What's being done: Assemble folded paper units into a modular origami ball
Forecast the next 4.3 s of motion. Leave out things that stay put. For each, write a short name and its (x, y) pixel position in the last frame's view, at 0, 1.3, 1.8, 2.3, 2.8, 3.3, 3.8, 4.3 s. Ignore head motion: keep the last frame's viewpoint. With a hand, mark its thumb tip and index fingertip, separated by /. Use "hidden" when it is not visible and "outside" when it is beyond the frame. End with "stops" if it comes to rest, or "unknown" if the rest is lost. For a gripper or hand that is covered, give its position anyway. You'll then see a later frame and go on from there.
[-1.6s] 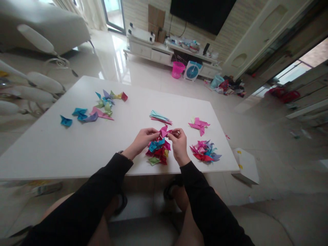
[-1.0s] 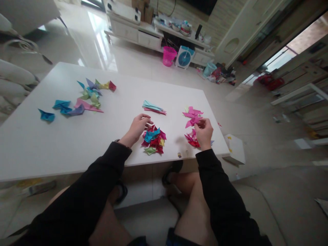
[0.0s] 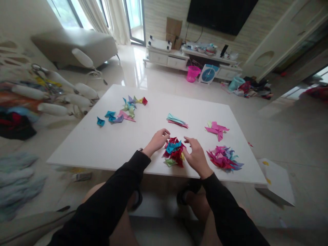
pink paper airplane: (126, 116) (126, 118) (151, 111) (187, 118) (181, 127) (184, 132) (180, 127) (172, 123)
left hand: (169, 137)/(170, 136) (139, 127)/(137, 124) (159, 122)/(152, 108) (171, 117)/(168, 115) (173, 125)/(168, 124) (171, 128)/(165, 124) (177, 131)/(178, 130) (172, 125)/(170, 129)
right hand: (185, 148)/(181, 139) (157, 173)/(154, 171) (170, 147)/(167, 148) (187, 125)/(184, 126) (185, 128)/(188, 126) (186, 133)/(189, 135) (179, 131)/(182, 132) (182, 134)/(183, 136)

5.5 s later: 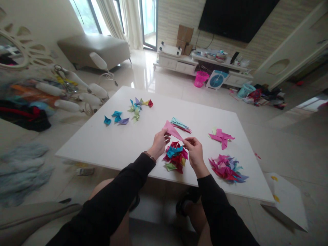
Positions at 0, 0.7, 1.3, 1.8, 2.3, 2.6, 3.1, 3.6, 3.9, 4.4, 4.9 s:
pink paper airplane: (172, 131) (171, 130) (182, 127) (183, 119) (175, 120) stops
left hand: (168, 128)/(167, 133) (171, 130)/(169, 133) (170, 132)/(171, 132) (143, 124)/(148, 123) (138, 123)/(142, 123) (140, 127)/(143, 127) (156, 128)/(165, 132) (167, 132)/(168, 134) (168, 135)/(170, 137) (166, 134)/(170, 136) (165, 136)/(168, 137)
right hand: (183, 140)/(186, 140) (182, 140)/(185, 141) (193, 136)/(198, 137) (192, 126)/(197, 126) (185, 125)/(188, 124) (180, 131)/(182, 136) (159, 155)/(156, 138) (152, 157)/(154, 139) stops

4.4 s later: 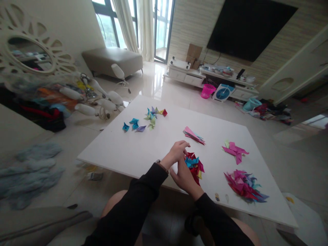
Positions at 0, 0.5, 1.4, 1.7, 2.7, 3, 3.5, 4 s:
left hand: (188, 145)/(191, 147) (187, 147)/(190, 148) (187, 147)/(191, 147) (187, 148)/(190, 146) (183, 150)/(188, 136) (182, 150)/(185, 140) (182, 149)/(179, 149) (180, 150)/(184, 153)

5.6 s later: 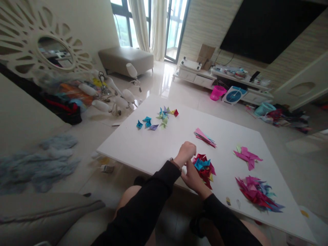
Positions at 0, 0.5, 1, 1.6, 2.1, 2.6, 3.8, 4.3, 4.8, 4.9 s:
purple origami unit: (153, 127) (153, 127) (153, 128) (188, 144) (227, 162) (217, 167) hidden (218, 172) stops
blue origami unit: (148, 125) (148, 125) (148, 125) (148, 125) (148, 125) (148, 125) (148, 125) (149, 124) (155, 125) (165, 129)
left hand: (193, 152)/(195, 156) (186, 142)/(186, 144) (180, 139)/(190, 137) (182, 135)/(188, 132) (190, 145)/(195, 145) (201, 148)/(206, 149) (182, 143)/(182, 141) (158, 135)/(156, 132) (160, 135)/(161, 134) (167, 137)/(168, 135)
right hand: (180, 170)/(180, 158) (173, 156)/(170, 153) (157, 129)/(154, 128) unknown

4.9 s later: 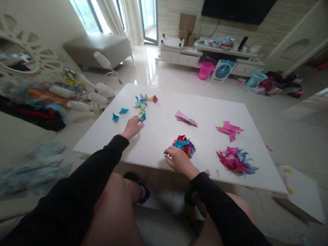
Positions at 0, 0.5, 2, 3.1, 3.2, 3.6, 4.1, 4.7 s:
blue origami unit: (143, 117) (178, 139) (180, 146) (179, 147) (179, 146) hidden hidden hidden
blue origami unit: (115, 118) (115, 118) (115, 118) (115, 118) (115, 118) (115, 118) (117, 117) (180, 141)
left hand: (141, 124)/(144, 123) (173, 145)/(175, 144) (176, 156)/(175, 158) (176, 157)/(177, 158) (176, 158)/(177, 158) (144, 122)/(142, 120) (124, 124)/(122, 122) (174, 143)/(179, 141)
right hand: (166, 156)/(165, 158) (181, 137)/(181, 134) (185, 137)/(185, 142) (185, 137)/(186, 142) (185, 138)/(185, 142) (185, 138)/(185, 142) (182, 139)/(182, 142) (186, 136)/(185, 134)

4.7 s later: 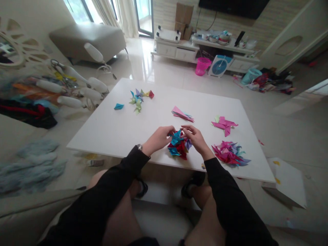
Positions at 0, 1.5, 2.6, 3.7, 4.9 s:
blue origami unit: (119, 107) (119, 107) (121, 106) (177, 127) (182, 126)
left hand: (170, 138)/(175, 136) (172, 139)/(174, 138) (124, 109)/(122, 106) (177, 124)/(177, 122) (167, 118)/(166, 115)
right hand: (182, 131)/(181, 129) (190, 154)/(190, 150) (196, 130)/(195, 127) (191, 128)/(190, 130) (185, 130)/(183, 131)

